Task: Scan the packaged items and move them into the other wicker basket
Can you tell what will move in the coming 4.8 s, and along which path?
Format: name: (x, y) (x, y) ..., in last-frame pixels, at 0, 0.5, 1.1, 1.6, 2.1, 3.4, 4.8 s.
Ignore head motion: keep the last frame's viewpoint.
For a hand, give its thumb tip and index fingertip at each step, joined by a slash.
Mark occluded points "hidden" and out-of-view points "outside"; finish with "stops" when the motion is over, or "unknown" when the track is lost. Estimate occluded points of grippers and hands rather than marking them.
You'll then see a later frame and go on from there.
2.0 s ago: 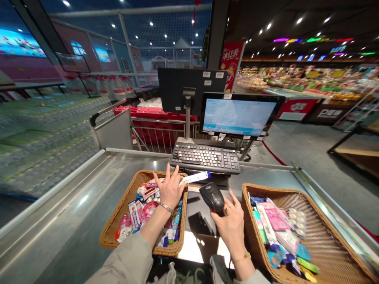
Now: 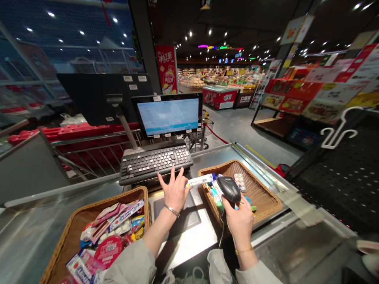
black handheld barcode scanner: (229, 189) (255, 195) (244, 190) (195, 190) (168, 201) (157, 201) (167, 200)
long white and blue candy stick pack: (200, 180) (216, 187) (219, 194) stops
small pale yellow and white candy packet: hidden hidden hidden hidden hidden (95, 226) (140, 199)
left hand: (187, 185)/(188, 184) (204, 182)/(208, 180) (195, 187)/(195, 176) (155, 210)/(153, 199) (117, 229)/(113, 217) (112, 215)/(106, 217) (139, 207)/(133, 198)
right hand: (224, 196)/(229, 194) (249, 200)/(252, 203) (239, 195)/(242, 198) (194, 200)/(196, 196) (168, 212)/(171, 204) (156, 211)/(161, 203) (171, 211)/(170, 204)

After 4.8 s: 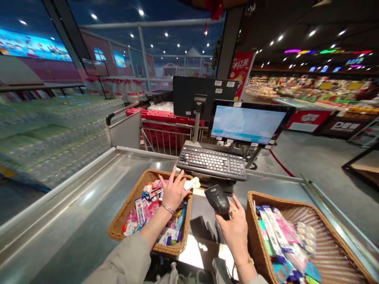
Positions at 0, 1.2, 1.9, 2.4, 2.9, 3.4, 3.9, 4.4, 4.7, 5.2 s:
black handheld barcode scanner: (217, 200) (225, 205) (227, 205) (248, 210) (274, 220) (319, 248) (356, 274) (277, 219) (236, 205) (207, 201)
small pale yellow and white candy packet: (192, 184) (207, 185) (210, 186) (226, 187) (241, 192) (261, 205) (292, 221) hidden hidden hidden
left hand: (190, 190)/(187, 180) (204, 190)/(203, 180) (206, 190)/(205, 180) (220, 190)/(220, 181) (236, 194)/(236, 185) (254, 205)/(256, 194) (292, 227)/(303, 209) (226, 194)/(231, 185) (189, 192)/(191, 184) (161, 199)/(162, 189)
right hand: (219, 212)/(219, 205) (228, 219)/(225, 212) (229, 218)/(229, 208) (247, 223)/(251, 209) (270, 232)/(278, 220) (309, 252)/(312, 250) (343, 275)/(343, 280) (274, 229)/(278, 222) (235, 216)/(236, 210) (206, 211)/(207, 206)

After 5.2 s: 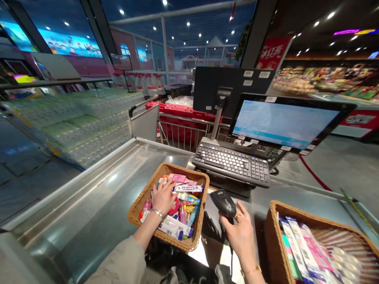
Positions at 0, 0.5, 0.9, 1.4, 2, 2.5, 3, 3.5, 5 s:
black handheld barcode scanner: (223, 204) (223, 204) (226, 206) (227, 206) (227, 207) (231, 210) (236, 209) (236, 208) (246, 208)
long white and blue candy stick pack: (188, 188) (188, 188) (188, 188) (187, 196) (184, 209) (186, 214) (191, 209) (191, 208) (222, 192)
left hand: (175, 193)/(177, 183) (181, 192)/(185, 186) (181, 189)/(185, 189) (177, 195)/(176, 196) (176, 200)/(178, 193) (176, 206)/(178, 201) (179, 203)/(182, 196) (177, 201)/(180, 195) (192, 187)/(193, 182)
right hand: (222, 214)/(223, 209) (221, 214)/(223, 210) (224, 216)/(225, 212) (226, 218)/(227, 213) (226, 220)/(227, 214) (230, 222)/(231, 216) (235, 223)/(236, 215) (235, 222)/(236, 215) (246, 223)/(247, 213)

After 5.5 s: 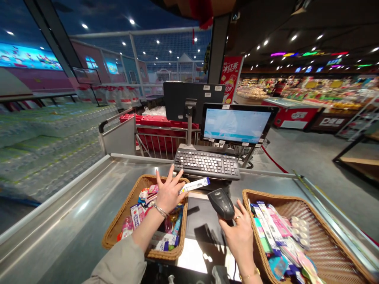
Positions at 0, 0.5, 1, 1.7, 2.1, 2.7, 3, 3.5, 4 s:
black handheld barcode scanner: (221, 204) (222, 207) (220, 208) (222, 208) (230, 208) (260, 220) (283, 226) (331, 253) (315, 239)
long white and blue candy stick pack: (195, 185) (199, 185) (200, 185) (201, 186) (207, 186) (230, 192) (238, 195) (260, 208) (267, 221)
left hand: (187, 191)/(187, 185) (191, 191)/(191, 186) (191, 192)/(191, 187) (192, 193)/(192, 188) (199, 193)/(198, 188) (223, 198)/(222, 192) (233, 201)/(233, 195) (259, 210)/(259, 203) (249, 204)/(252, 191)
right hand: (222, 217)/(223, 209) (224, 221)/(223, 213) (223, 222)/(221, 215) (224, 223)/(224, 213) (230, 224)/(232, 212) (259, 232)/(264, 221) (279, 239)/(282, 230) (320, 260)/(323, 260) (308, 245)/(310, 244)

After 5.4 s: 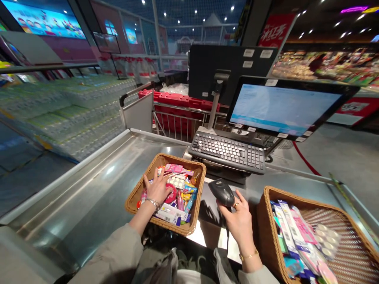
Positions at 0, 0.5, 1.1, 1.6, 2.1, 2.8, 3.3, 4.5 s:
black handheld barcode scanner: (222, 192) (215, 191) (217, 191) (220, 191) (222, 192) (223, 193) (225, 192) (237, 196)
round cup with red lid: (169, 193) (169, 193) (170, 195) (179, 182) (180, 181) (181, 181) (185, 175) (215, 174)
left hand: (170, 187)/(171, 177) (167, 193)/(165, 183) (168, 193)/(163, 190) (176, 175)/(172, 179) (181, 189)/(176, 169) (181, 192)/(179, 171) (186, 185)/(183, 165) (215, 185)/(214, 163)
right hand: (219, 203)/(221, 199) (213, 201)/(215, 196) (215, 201)/(216, 196) (217, 201)/(219, 197) (219, 203)/(221, 198) (221, 204)/(222, 199) (224, 204)/(225, 197) (236, 208)/(236, 201)

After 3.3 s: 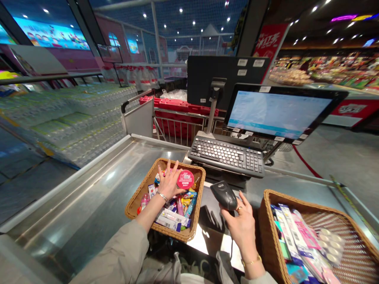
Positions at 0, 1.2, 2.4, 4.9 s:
black handheld barcode scanner: (224, 196) (235, 200) (259, 205) (307, 222)
round cup with red lid: (185, 180) (216, 179) (230, 182) hidden
left hand: (185, 190)/(182, 170) (214, 189)/(212, 167) (228, 192)/(225, 169) (270, 208)/(274, 179)
right hand: (223, 208)/(224, 201) (235, 213)/(235, 206) (257, 215)/(257, 212) (301, 233)/(316, 224)

